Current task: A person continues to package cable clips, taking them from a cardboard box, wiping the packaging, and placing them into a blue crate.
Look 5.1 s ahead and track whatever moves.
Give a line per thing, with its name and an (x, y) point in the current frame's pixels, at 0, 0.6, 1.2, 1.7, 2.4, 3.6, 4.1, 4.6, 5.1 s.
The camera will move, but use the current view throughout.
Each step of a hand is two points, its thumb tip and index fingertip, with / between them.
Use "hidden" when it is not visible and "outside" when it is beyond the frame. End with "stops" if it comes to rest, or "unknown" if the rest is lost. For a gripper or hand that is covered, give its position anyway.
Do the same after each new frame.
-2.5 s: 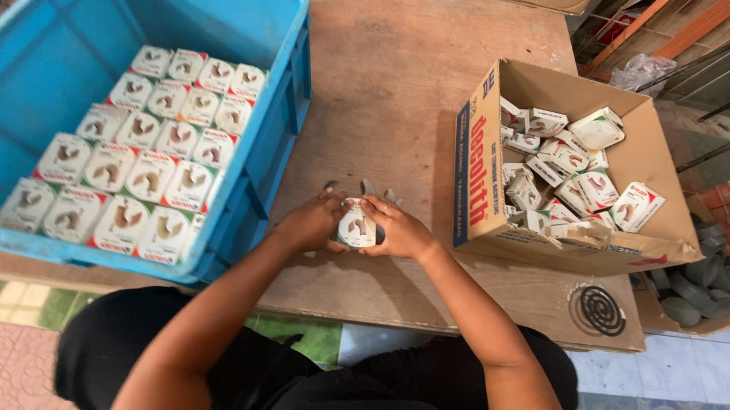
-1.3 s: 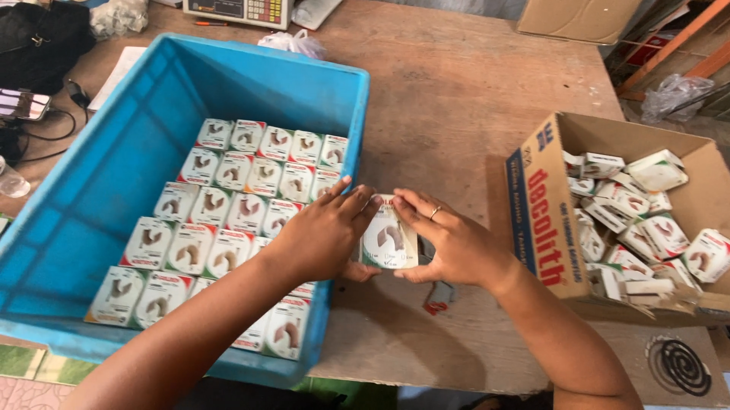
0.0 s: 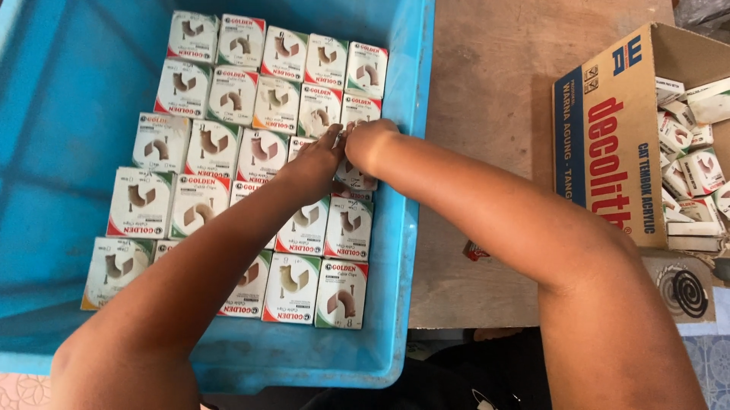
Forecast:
left hand: (343, 195)/(344, 138) (341, 194)/(351, 164) (342, 188)/(346, 161) (353, 191)/(334, 125) (340, 198)/(326, 128) (488, 237)/(518, 169) (468, 261)/(476, 205) (504, 251)/(527, 191) (661, 217)/outside
right hand: (369, 158)/(355, 129) (366, 161)/(347, 124) (361, 179)/(338, 126) (348, 170)/(332, 113) (341, 168)/(328, 113) (517, 246)/(535, 174) (486, 270)/(488, 207) (509, 256)/(528, 189) (687, 228)/outside

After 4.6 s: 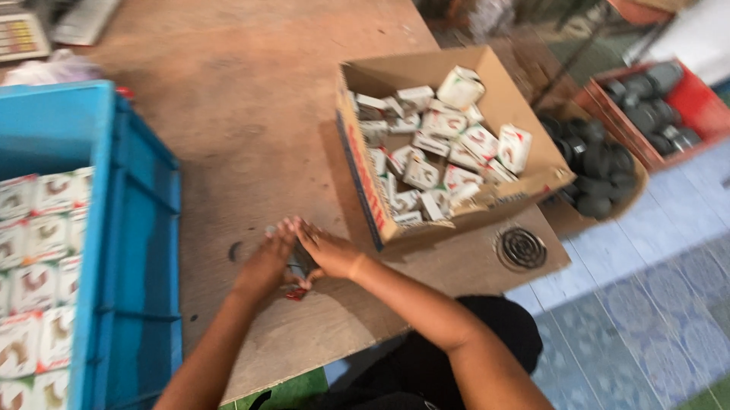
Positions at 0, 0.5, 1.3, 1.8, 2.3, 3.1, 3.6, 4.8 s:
small white cable clip box: hidden hidden (425, 162) (425, 162) (422, 165) (428, 153) (445, 121) (258, 295)
left hand: (304, 283)/(295, 224) (386, 206)/(400, 138) (420, 178)/(437, 131) (408, 199)/(420, 157) (401, 190)/(412, 161) (403, 178)/(423, 138) (417, 149)/(436, 91) (256, 317)/(250, 268)
right hand: (307, 287)/(293, 223) (396, 208)/(407, 125) (431, 170)/(441, 125) (426, 190)/(430, 144) (428, 187)/(431, 170) (438, 173)/(434, 145) (447, 147)/(443, 99) (280, 307)/(260, 267)

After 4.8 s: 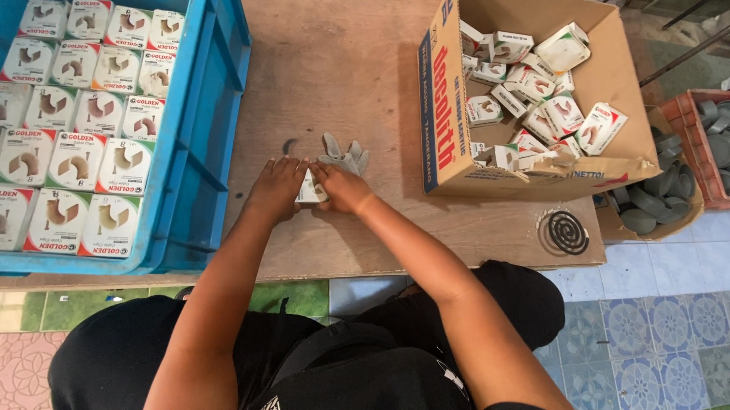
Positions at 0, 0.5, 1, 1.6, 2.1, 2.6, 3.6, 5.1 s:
left hand: (298, 209)/(305, 161) (311, 206)/(307, 165) (328, 208)/(308, 167) (310, 220)/(305, 173) (308, 217)/(288, 172) (306, 219)/(291, 174) (303, 221)/(288, 165) (306, 222)/(291, 161)
right hand: (321, 208)/(312, 165) (316, 207)/(314, 168) (336, 175)/(331, 163) (320, 218)/(316, 200) (300, 221)/(306, 187) (298, 225)/(302, 189) (293, 238)/(291, 201) (304, 232)/(302, 210)

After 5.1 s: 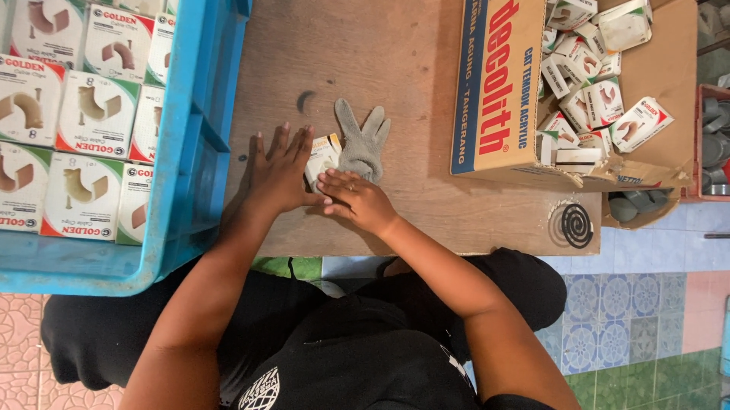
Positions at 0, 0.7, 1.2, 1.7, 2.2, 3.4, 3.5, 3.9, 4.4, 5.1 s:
left hand: (323, 201)/(311, 126) (327, 195)/(310, 126) (325, 195)/(313, 128) (324, 193)/(305, 124) (322, 204)/(309, 126) (324, 194)/(308, 126) (324, 193)/(307, 125) (325, 192)/(305, 125) (323, 199)/(313, 137) (321, 162)/(331, 142)
right hand: (321, 213)/(319, 186) (311, 195)/(318, 157) (310, 182)/(321, 141) (311, 188)/(313, 150) (310, 206)/(308, 163) (312, 195)/(313, 156) (312, 176)/(314, 138) (316, 172)/(319, 135) (331, 199)/(317, 136) (349, 156)/(336, 139)

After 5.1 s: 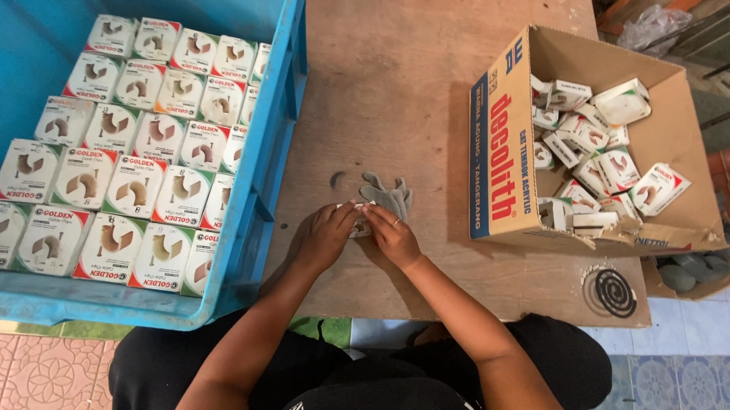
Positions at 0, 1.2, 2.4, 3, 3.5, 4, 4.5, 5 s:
small white cable clip box: (359, 221) (346, 227) stops
left hand: (350, 229)/(358, 212) (356, 254)/(357, 222) (339, 249)/(336, 195) (337, 248)/(334, 191) (339, 252)/(336, 192) (344, 252)/(335, 192) (340, 249)/(333, 193) (336, 252)/(334, 191)
right hand: (374, 224)/(362, 209) (355, 261)/(355, 229) (334, 254)/(343, 216) (327, 266)/(333, 227) (333, 258)/(337, 223) (340, 267)/(351, 229) (324, 277)/(346, 227) (332, 271)/(329, 239)

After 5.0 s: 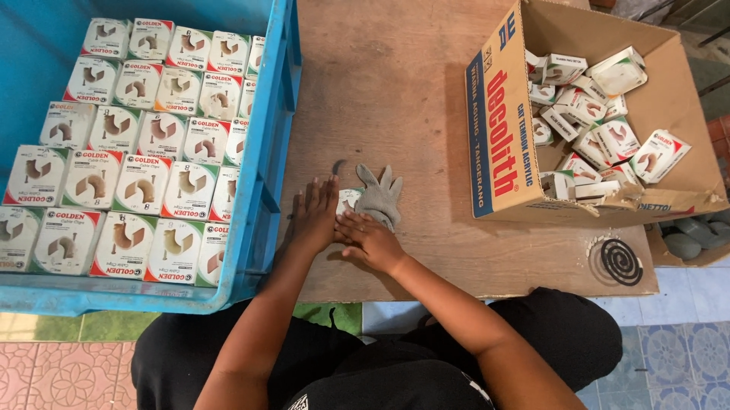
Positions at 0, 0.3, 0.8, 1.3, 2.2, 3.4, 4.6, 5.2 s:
left hand: (342, 237)/(336, 176) (345, 238)/(337, 179) (347, 235)/(336, 181) (354, 238)/(337, 181) (339, 232)/(333, 181) (349, 232)/(334, 189) (353, 236)/(338, 190) (358, 244)/(338, 191)
right hand: (339, 255)/(334, 225) (338, 229)/(335, 207) (339, 246)/(334, 214) (346, 249)/(341, 227) (331, 222)/(336, 195) (341, 237)/(353, 202) (352, 254)/(350, 223) (368, 259)/(355, 241)

